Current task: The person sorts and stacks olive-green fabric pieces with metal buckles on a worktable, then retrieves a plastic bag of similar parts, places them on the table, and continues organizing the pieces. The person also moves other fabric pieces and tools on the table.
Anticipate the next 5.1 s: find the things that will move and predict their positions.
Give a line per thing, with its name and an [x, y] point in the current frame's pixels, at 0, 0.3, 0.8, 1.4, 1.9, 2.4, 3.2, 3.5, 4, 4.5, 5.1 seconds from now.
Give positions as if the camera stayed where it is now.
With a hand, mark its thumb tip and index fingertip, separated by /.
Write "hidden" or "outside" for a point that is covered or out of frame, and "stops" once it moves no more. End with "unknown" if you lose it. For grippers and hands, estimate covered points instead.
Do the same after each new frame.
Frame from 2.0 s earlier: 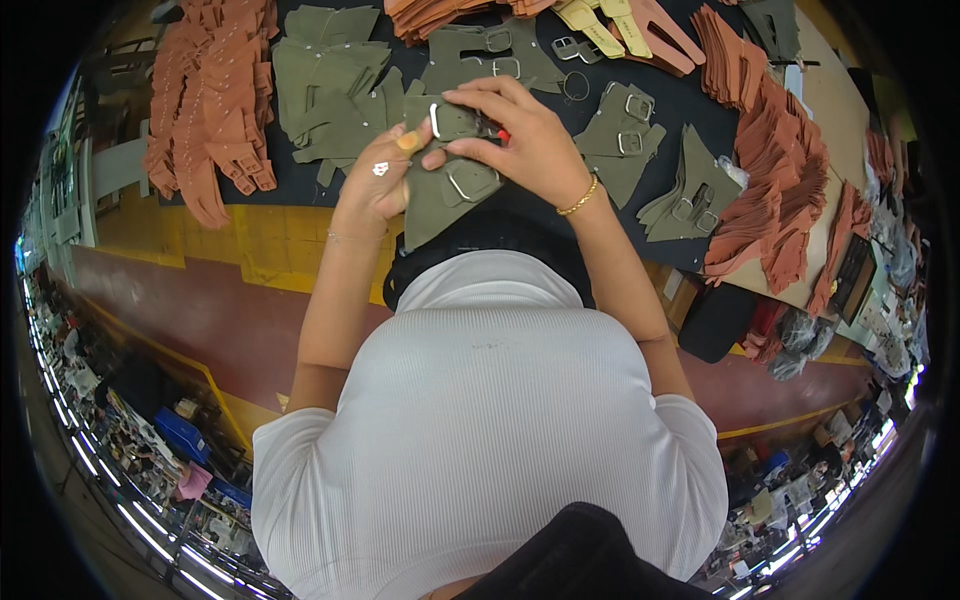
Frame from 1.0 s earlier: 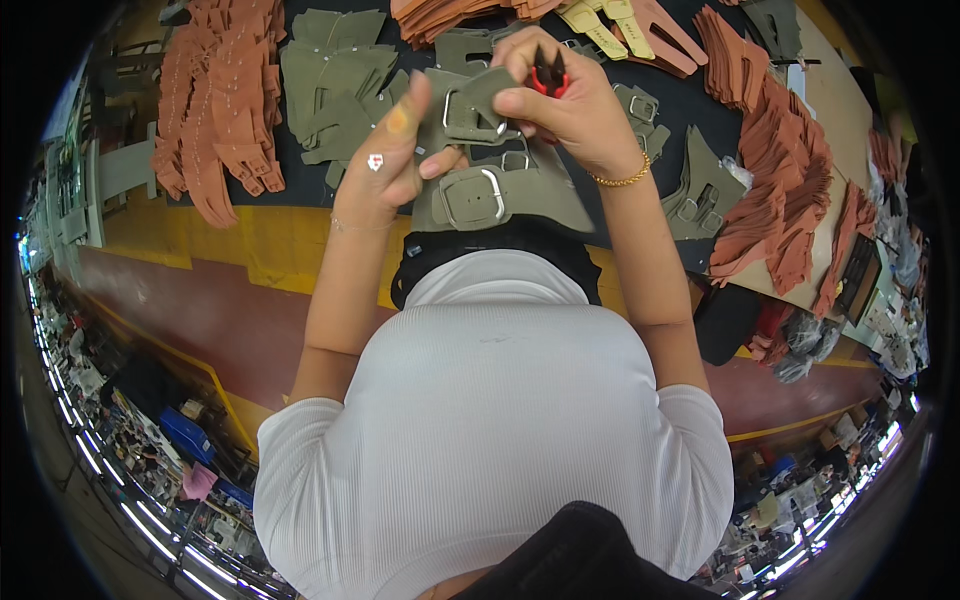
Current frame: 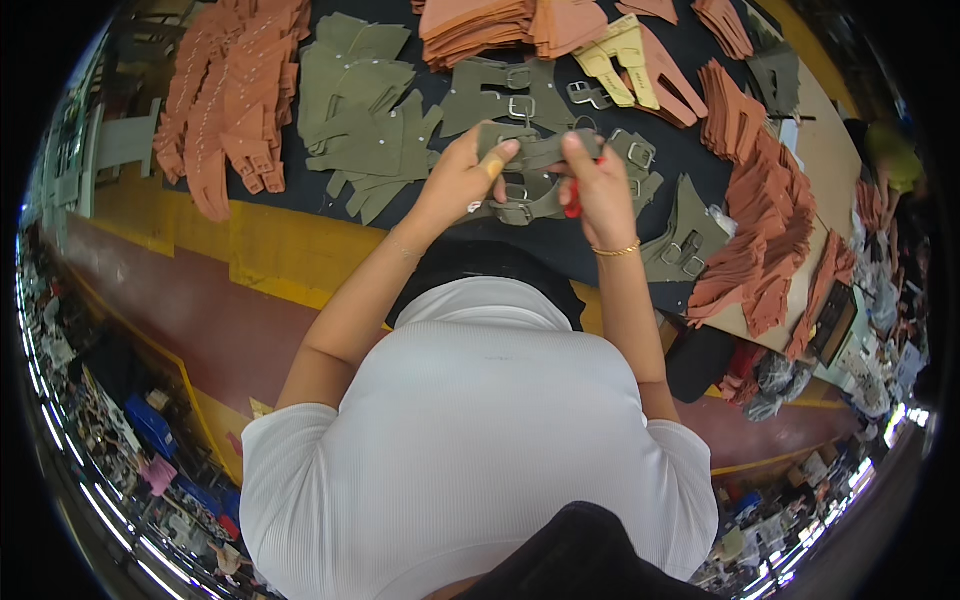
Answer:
olive two-buckle sandal upper: [533, 177] [537, 194] [552, 216] [478, 195] [493, 200] [496, 197] [520, 186] [520, 173] [528, 178] [521, 176] [509, 190]
red thread snips: [578, 192] [603, 180] [617, 170] [530, 192] [554, 175] [557, 185] [565, 223] [566, 220] [569, 216] [575, 207] [599, 198]
left hand: [517, 144]/[515, 143] [509, 147]/[509, 160] [483, 145]/[496, 169] [478, 126]/[494, 137] [515, 199]/[523, 214] [494, 175]/[502, 181] [492, 171]/[507, 169] [525, 159]/[500, 165] [523, 155]/[498, 160] [514, 158]/[503, 160] [502, 216]/[500, 218]
right hand: [571, 133]/[557, 135] [612, 136]/[582, 127] [585, 167]/[590, 179] [497, 215]/[503, 182] [520, 190]/[530, 175] [513, 204]/[518, 162] [537, 182]/[545, 161] [548, 148]/[549, 150] [560, 146]/[557, 150] [576, 142]/[547, 153] [574, 175]/[576, 181]

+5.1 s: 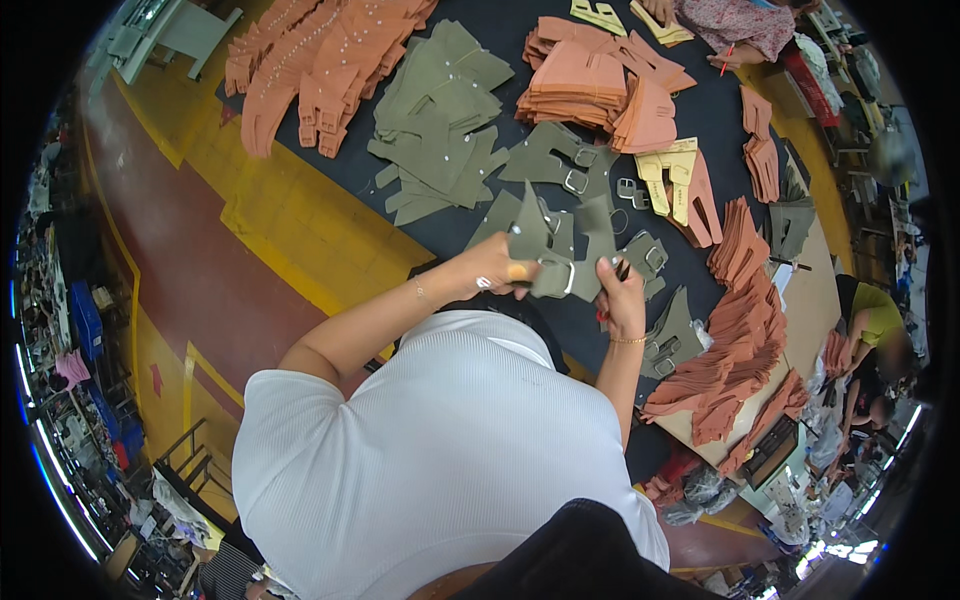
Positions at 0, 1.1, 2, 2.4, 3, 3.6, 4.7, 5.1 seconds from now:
olive two-buckle sandal upper: [552, 247] [571, 242] [549, 228] stops
red thread snips: [615, 282] [544, 309] hidden hidden hidden hidden [599, 250] [636, 262]
bunch of olive fabric pieces: [442, 168] [442, 168] [442, 168] [442, 168] [443, 170] [447, 163] [539, 161] [545, 164]
left hand: [547, 267]/[541, 268] [528, 239]/[527, 229] [423, 138]/[420, 111] [420, 128]/[417, 115] [431, 136]/[436, 120] [454, 205]/[482, 181] [493, 63]/[542, 89] [497, 62]/[549, 88]
right hand: [603, 256]/[600, 262] [539, 254]/[548, 255] [581, 283]/[591, 276] [566, 279]/[574, 269] [556, 278]/[562, 266] [553, 281]/[560, 268] [574, 234]/[575, 220] [610, 235]/[608, 223]

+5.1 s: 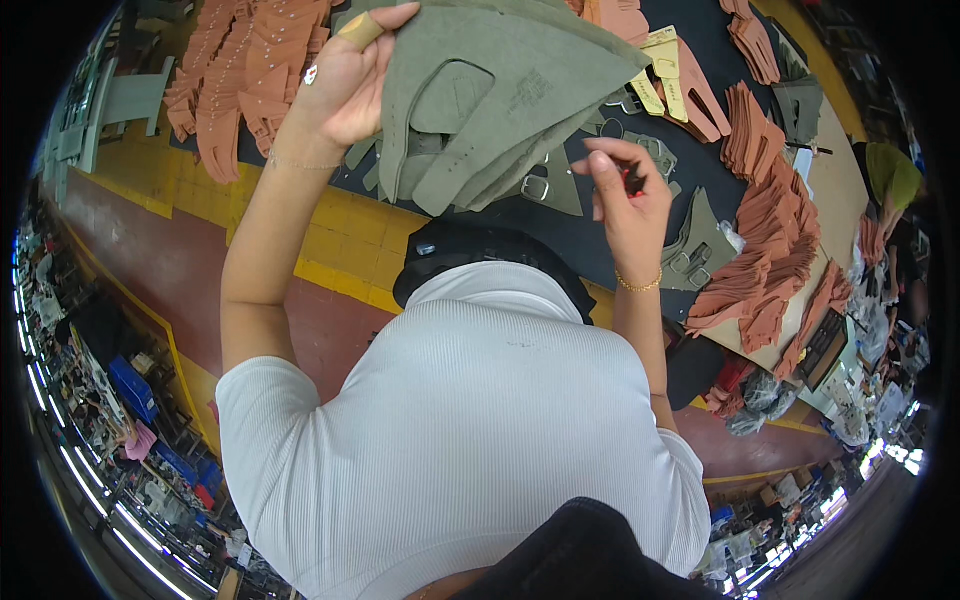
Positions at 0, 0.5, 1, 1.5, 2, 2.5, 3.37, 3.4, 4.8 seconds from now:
red thread snips: [633, 180] [735, 154] hidden hidden hidden [648, 138] hidden hidden hidden
bunch of olive fabric pieces: [492, 97] [518, 98] [525, 108] [528, 71] [542, 93] [539, 110] [543, 83] [542, 84] [553, 244]
left hand: [393, 9]/[463, 14] [423, 18]/[498, 33] [453, 17]/[533, 36] outside/[525, 4] [478, 14]/[542, 37] [471, 23]/[554, 74] [494, 13]/[556, 53] [495, 13]/[556, 54] [517, 175]/[530, 161]
right hand: [594, 155]/[589, 141] [626, 84]/[713, 38] [559, 110]/[600, 85] [596, 265]/[595, 246] [576, 171]/[604, 154] [580, 130]/[617, 89] [572, 268]/[566, 251] [577, 263]/[569, 247] [593, 254]/[583, 237]

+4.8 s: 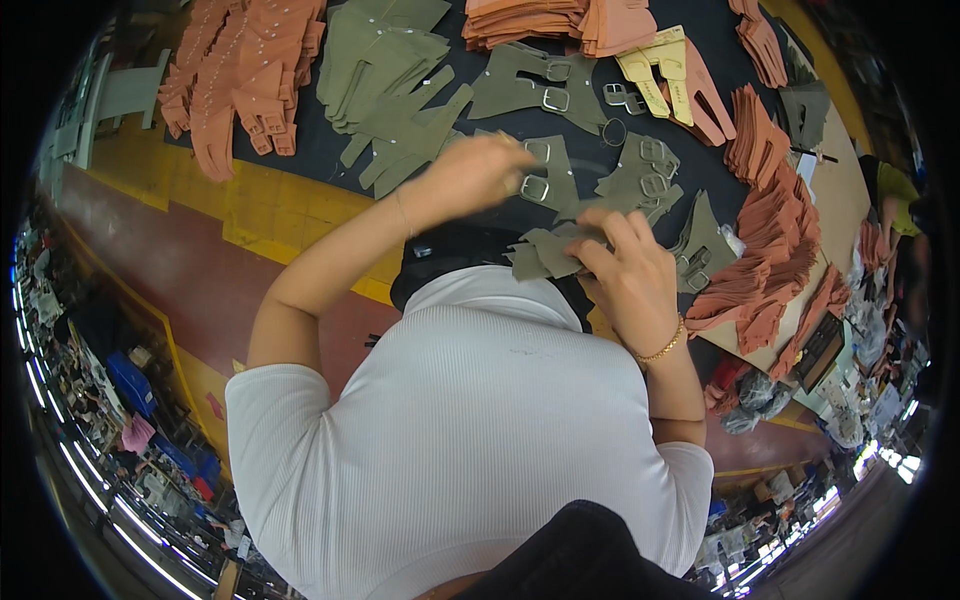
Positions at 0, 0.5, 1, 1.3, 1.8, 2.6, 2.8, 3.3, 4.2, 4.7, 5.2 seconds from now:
olive two-buckle sandal upper: [543, 174] [543, 174] [543, 174] [543, 174] [543, 174] [543, 174] [543, 174] [543, 174] [543, 174] [529, 193] [610, 282]
bunch of olive fabric pieces: [552, 250] [542, 246] [535, 247] [547, 257] [552, 229] [522, 320] [515, 307] [577, 196] hidden hidden hidden
left hand: [517, 179]/[530, 163] [453, 163]/[433, 123] [422, 135]/[423, 111] [409, 109]/[400, 90] [535, 255]/[557, 216] [530, 321]/[534, 311] [529, 299]/[530, 290] [583, 188]/[579, 172] [483, 297]/[497, 275] [488, 176]/[476, 169] [525, 104]/[541, 78]
right hand: [593, 264]/[583, 248] [591, 265]/[572, 236] [579, 270]/[569, 251] [582, 278]/[574, 261] [552, 256]/[568, 238] [511, 367]/[513, 365] [442, 353]/[442, 352] [408, 327]/[412, 329] [505, 330]/[500, 333] [559, 188]/[576, 191] [600, 269]/[606, 284]

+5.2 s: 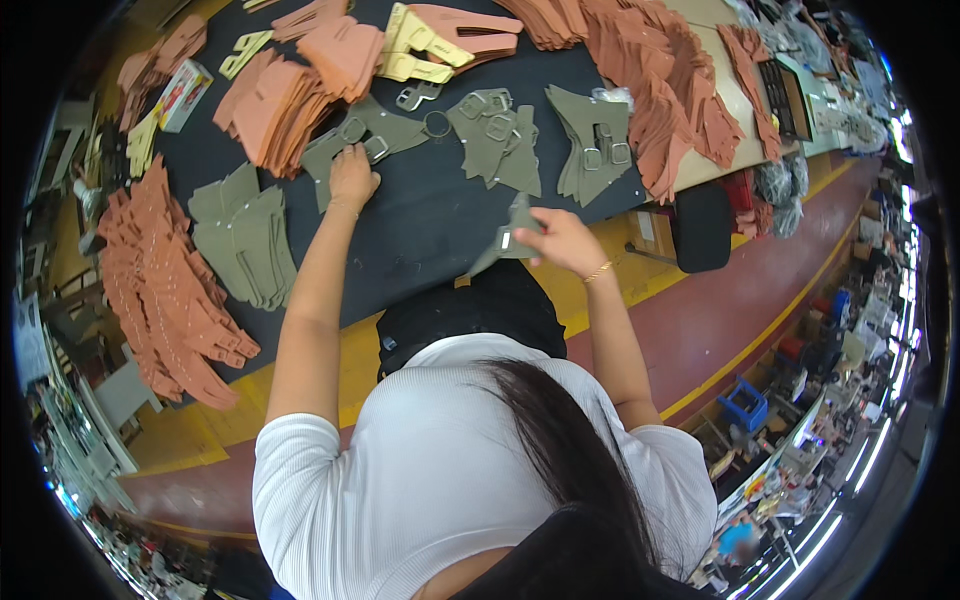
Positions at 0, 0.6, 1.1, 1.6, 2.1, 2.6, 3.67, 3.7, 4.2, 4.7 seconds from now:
olive two-buckle sandal upper: [507, 240] [592, 138] stops
olive two-buckle sandal upper: [357, 142] [348, 181] [341, 190] [348, 187] [348, 187] [348, 187] [348, 187] [348, 187] [348, 187] hidden
pile of small olive buckle pieces: [497, 138] [497, 138] [497, 138] [497, 140] [500, 133] [507, 141] [522, 143] [522, 143] [522, 143] hidden
left hand: [369, 171]/[360, 143] [361, 214]/[343, 191] [409, 161]/[393, 133] [469, 126]/[457, 143] [484, 139]/[448, 146] [497, 137]/[483, 141] [586, 279]/[589, 267] [597, 283]/[598, 276] [694, 311]/[686, 304] [658, 237]/[651, 236]
right hand: [516, 232]/[536, 237] [585, 200]/[601, 195] [462, 216]/[461, 180] [508, 150]/[537, 143] [522, 146]/[533, 134] [620, 138]/[627, 130] [608, 355]/[614, 347] [612, 359]/[617, 351] [692, 393]/[696, 389] [733, 336]/[735, 328]

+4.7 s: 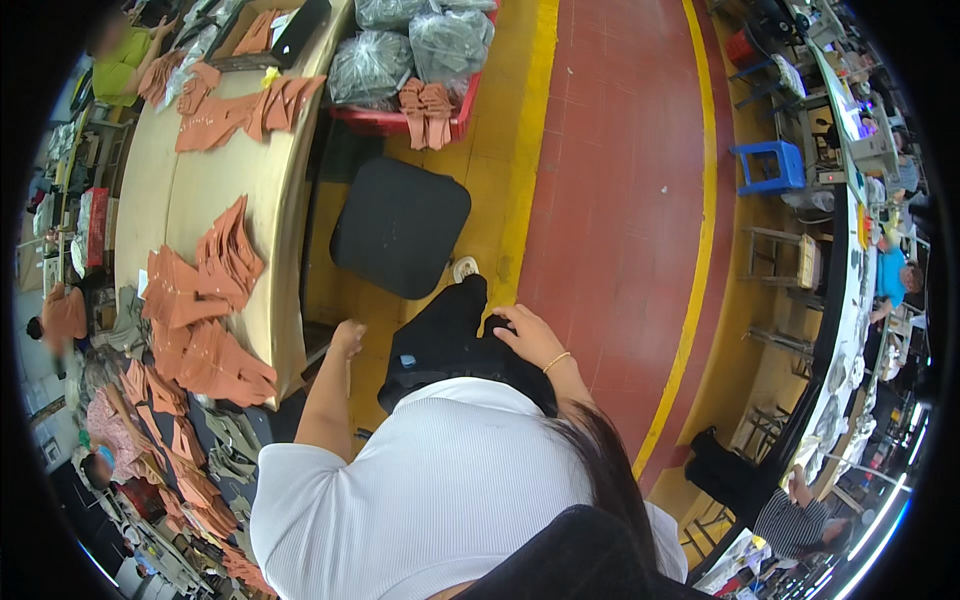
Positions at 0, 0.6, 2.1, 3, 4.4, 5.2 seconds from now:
left hand: [362, 327]/[362, 330] [412, 264]/[409, 274] outside outside outside outside
right hand: [501, 328]/[500, 309] [489, 124]/[479, 112] [472, 66]/[469, 52] [459, 69]/[454, 51] [457, 79]/[454, 61] [458, 77]/[453, 59]

